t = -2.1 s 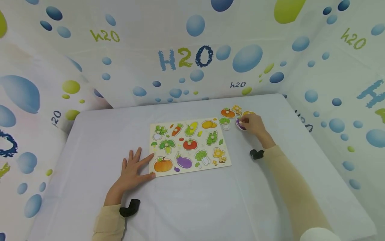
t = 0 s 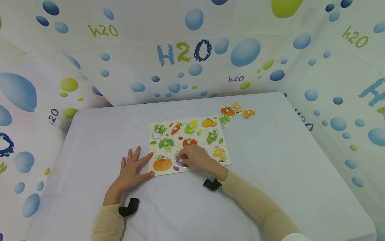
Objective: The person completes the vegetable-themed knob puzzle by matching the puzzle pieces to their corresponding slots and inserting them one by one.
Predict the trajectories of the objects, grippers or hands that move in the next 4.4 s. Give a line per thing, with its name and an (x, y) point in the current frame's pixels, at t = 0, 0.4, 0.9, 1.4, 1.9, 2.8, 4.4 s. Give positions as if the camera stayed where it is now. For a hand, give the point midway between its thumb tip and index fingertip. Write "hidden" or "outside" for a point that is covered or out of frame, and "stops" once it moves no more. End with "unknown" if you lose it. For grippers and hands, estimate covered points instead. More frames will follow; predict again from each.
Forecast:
green and white cabbage puzzle piece: (225, 122) (225, 122) (225, 122) (225, 122) (226, 122) (225, 119) (202, 153)
right hand: (175, 161) (176, 164) (206, 123) (222, 123) (222, 123) (222, 121) (199, 155)

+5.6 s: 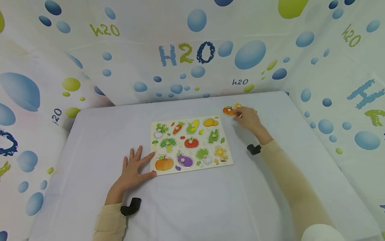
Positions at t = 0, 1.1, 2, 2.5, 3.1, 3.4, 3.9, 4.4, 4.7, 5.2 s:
yellow-brown potato puzzle piece: hidden (250, 115) (214, 119) (210, 125) stops
orange pumpkin puzzle piece: (230, 111) (230, 111) (230, 111) (230, 111) (230, 111) (230, 111) (230, 111) (230, 112) (229, 113) (214, 114)
right hand: (229, 117) (247, 113) (212, 118) (206, 125) (206, 125) (207, 121) (224, 111) (225, 113) (226, 112) (209, 115)

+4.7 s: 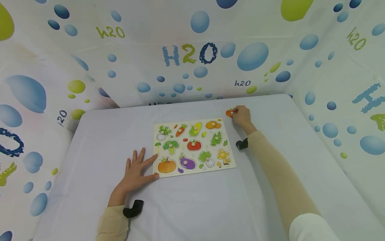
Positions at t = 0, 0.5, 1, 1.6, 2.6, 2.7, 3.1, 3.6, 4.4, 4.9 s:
orange pumpkin puzzle piece: (232, 113) (216, 114) (177, 157) (166, 166) stops
yellow mushroom puzzle piece: (242, 110) (242, 110) (242, 110) (242, 110) (242, 110) (242, 110) (242, 110) (241, 110) (241, 111) (229, 133)
right hand: (228, 113) (211, 115) (173, 155) (161, 165) (163, 163) (171, 154) (220, 106) (239, 106) (237, 109) (224, 132)

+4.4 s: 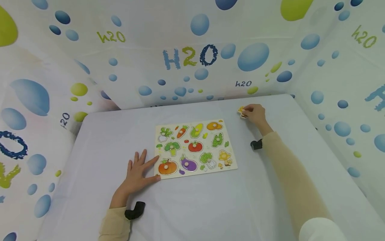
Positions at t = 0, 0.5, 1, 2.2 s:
yellow mushroom puzzle piece: (242, 112) (231, 134) (226, 156) hidden
right hand: (239, 111) (226, 134) (221, 154) unknown

